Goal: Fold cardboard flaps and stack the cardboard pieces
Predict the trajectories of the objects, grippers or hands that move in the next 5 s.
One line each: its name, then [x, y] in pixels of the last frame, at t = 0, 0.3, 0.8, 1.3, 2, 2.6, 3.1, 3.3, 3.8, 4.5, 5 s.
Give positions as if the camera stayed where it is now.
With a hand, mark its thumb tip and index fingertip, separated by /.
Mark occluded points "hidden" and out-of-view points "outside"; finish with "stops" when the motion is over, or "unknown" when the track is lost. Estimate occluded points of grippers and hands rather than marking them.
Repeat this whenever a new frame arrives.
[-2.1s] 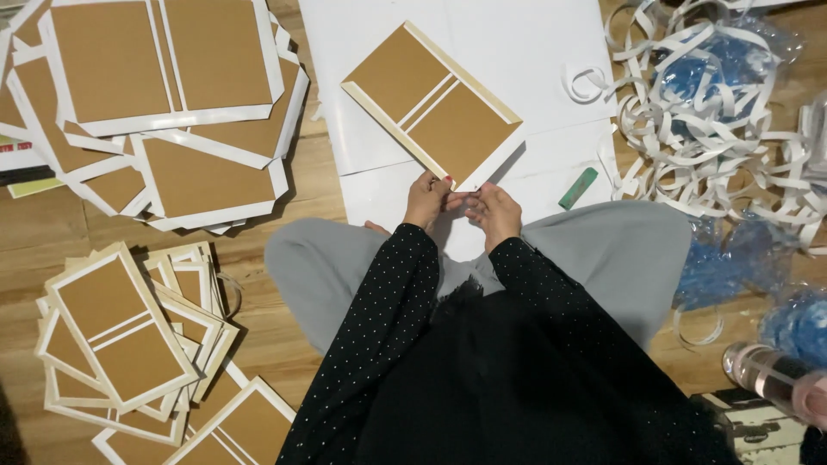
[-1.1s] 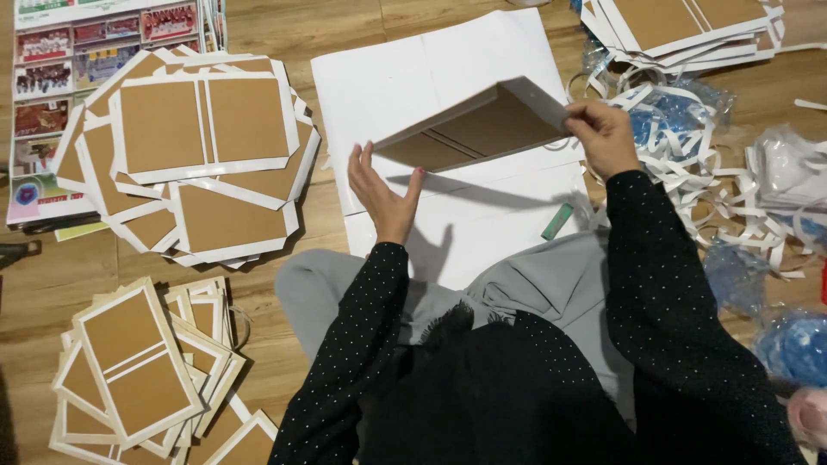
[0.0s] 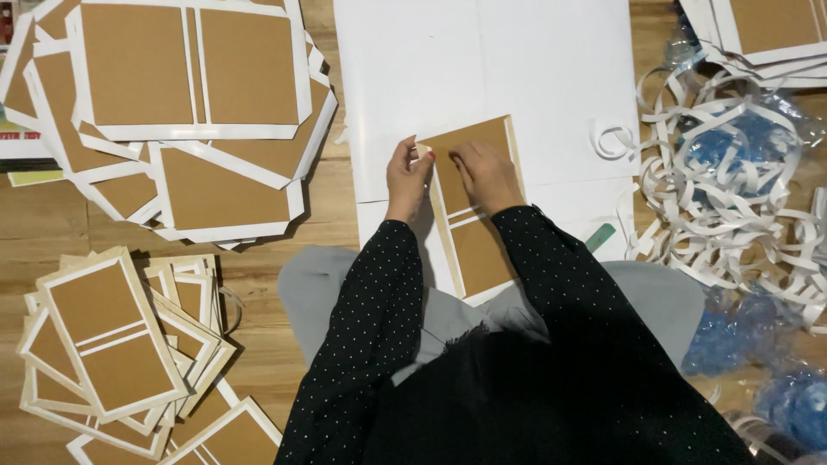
brown cardboard cover with white flaps: [473, 213] [476, 210] [476, 202] [477, 198] [483, 216] [483, 208] [480, 200] [478, 198] [473, 193] [481, 197] [475, 210]
white tape backing strip: hidden hidden [434, 133] [755, 174] hidden hidden hidden hidden hidden hidden hidden
left hand: [430, 156]/[421, 139] [438, 153]/[427, 131] [441, 147]/[432, 123] [433, 150]/[436, 128] [446, 159]/[456, 133] [446, 150]/[463, 131] [454, 157]/[471, 125] [453, 153]/[462, 127] [446, 159]/[457, 125] [437, 169]/[432, 134] [442, 139]/[425, 129]
right hand: [456, 161]/[452, 155] [432, 122]/[434, 121] [445, 120]/[444, 120] [764, 175]/[766, 174] [496, 153]/[492, 132] [497, 144]/[491, 129] [497, 144]/[488, 126] [496, 151]/[490, 128] [478, 154]/[479, 124] [529, 168]/[534, 148] [520, 217]/[515, 213]

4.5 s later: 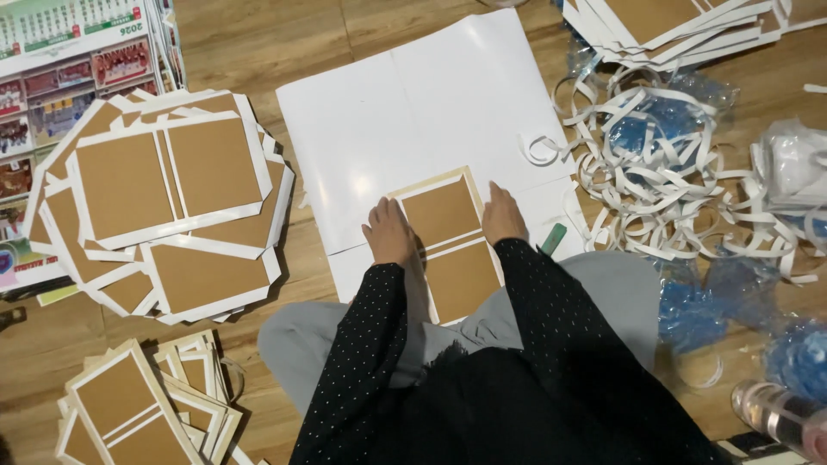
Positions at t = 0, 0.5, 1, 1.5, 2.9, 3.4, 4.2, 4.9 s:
brown cardboard cover with white flaps: [450, 244] [446, 258] [464, 164] [440, 224] [452, 260] [453, 254] [467, 263] [467, 261]
left hand: [402, 228]/[390, 198] [394, 204]/[381, 197] [378, 199]/[392, 205] [380, 222]/[356, 206] [401, 230]/[392, 211] [398, 230]/[393, 211] [412, 215]/[410, 202] [422, 217]/[435, 194]
right hand: [488, 207]/[489, 187] [493, 254]/[488, 251] [507, 153]/[549, 121] [481, 223]/[480, 204] [390, 215]/[395, 218] [613, 145]/[601, 135] [473, 202]/[458, 178] [472, 202]/[460, 184]

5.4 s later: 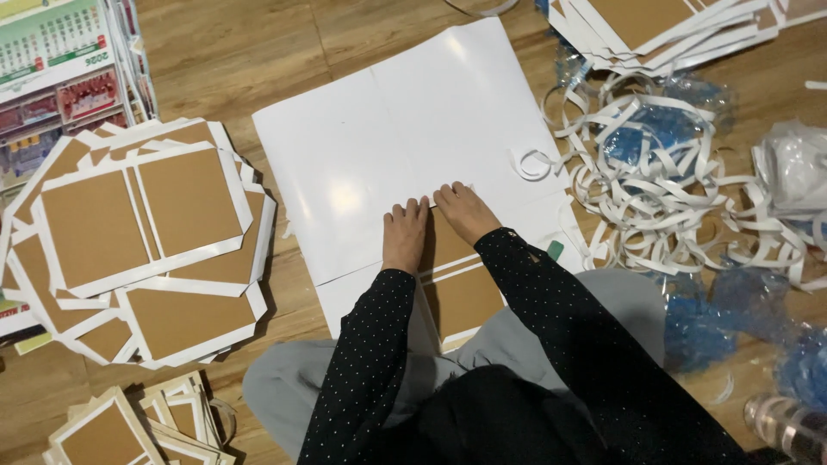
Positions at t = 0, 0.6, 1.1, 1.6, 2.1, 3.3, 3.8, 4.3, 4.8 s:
brown cardboard cover with white flaps: [455, 269] [447, 261] [446, 264] [452, 252] [455, 247] [460, 243] [461, 233] [413, 214] [254, 376]
green lighter: [554, 251] [554, 251] [554, 251] [540, 238] [524, 224] [505, 192] [522, 218] stops
left hand: [413, 229]/[424, 203] [412, 224]/[415, 197] [416, 222]/[427, 192] [407, 242]/[409, 214] [446, 280]/[412, 233] [450, 279]/[416, 229] [422, 244]/[390, 231] [368, 231]/[370, 228] unknown
right hand: [450, 204]/[444, 201] [456, 213]/[445, 189] [445, 215]/[439, 191] [493, 212]/[473, 197] [529, 229]/[535, 213] [511, 203]/[527, 186] [502, 238]/[506, 226] [499, 238]/[503, 226] [479, 251]/[476, 248]

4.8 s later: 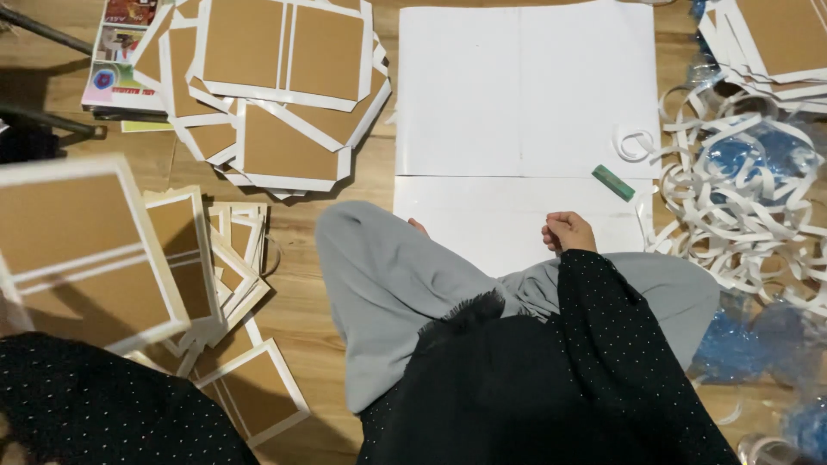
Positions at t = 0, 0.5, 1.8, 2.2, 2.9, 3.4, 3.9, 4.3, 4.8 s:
brown cardboard cover with white flaps: [308, 248] [112, 331] stops
brown cardboard cover with white flaps: [284, 46] [284, 46] [532, 150] [496, 205] [517, 219] [523, 208] [526, 211] [516, 210] [525, 221]
white tape backing strip: hidden hidden hidden hidden hidden hidden [463, 159] [776, 166] hidden
right hand: [552, 223]/[550, 219] [518, 234]/[547, 200] [570, 216]/[584, 204] [560, 251]/[569, 245] [560, 204]/[569, 184] [468, 165]/[471, 170] [473, 160]/[477, 157] outside [543, 197]/[544, 171]

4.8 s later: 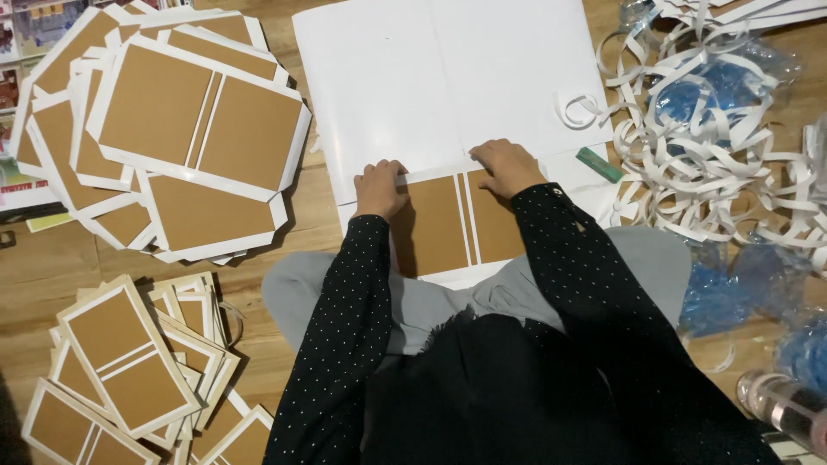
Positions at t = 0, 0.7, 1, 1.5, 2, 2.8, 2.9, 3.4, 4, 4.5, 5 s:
brown cardboard cover with white flaps: [465, 220] [463, 214] [463, 210] [464, 211] [458, 207] [455, 206] [456, 205] [455, 210] [455, 206] [455, 197] [462, 196]
left hand: [406, 199]/[404, 176] [434, 189]/[445, 166] [430, 190]/[448, 166] [443, 182]/[450, 167] [438, 179]/[449, 156] [429, 181]/[429, 161] [422, 184]/[418, 164] [413, 195]/[390, 176] [443, 194]/[443, 167] [412, 185]/[403, 162] [399, 193]/[382, 170]
right hand: [481, 184]/[476, 156] [478, 185]/[473, 166] [477, 180]/[472, 166] [473, 173]/[465, 165] [479, 175]/[473, 156] [489, 178]/[496, 150] [490, 178]/[499, 149] [490, 182]/[517, 152] [455, 191]/[453, 165] [496, 168]/[499, 143] [523, 163]/[530, 139]

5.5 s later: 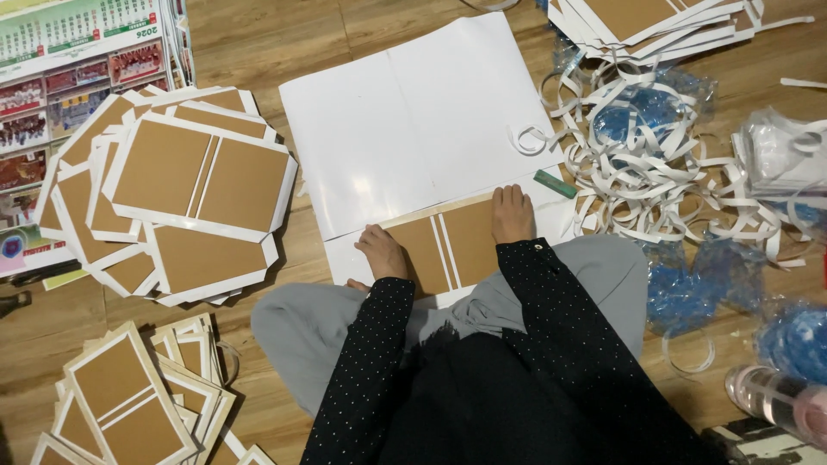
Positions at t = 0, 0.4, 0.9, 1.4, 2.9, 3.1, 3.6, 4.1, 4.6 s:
brown cardboard cover with white flaps: [445, 251] [442, 255] [441, 256] [442, 253] [411, 208] [411, 208] [412, 209] [412, 206] [409, 202]
green lighter: [556, 183] [556, 183] [556, 183] [556, 183] [556, 183] [556, 191] [533, 200] [445, 224] [428, 132]
left hand: [385, 254]/[368, 233] [382, 256]/[367, 237] [380, 254]/[366, 237] [380, 252]/[366, 234] [441, 259]/[419, 219] [442, 260]/[421, 219] [439, 274]/[421, 222] [423, 264]/[414, 213] [437, 263]/[411, 209]
right hand: [501, 208]/[501, 192] [500, 194]/[503, 195] [489, 194]/[493, 195] [489, 194]/[489, 192] [475, 241]/[482, 244] [526, 206]/[531, 192] [537, 207]/[539, 199] [453, 227]/[454, 223] [439, 138]/[440, 136]

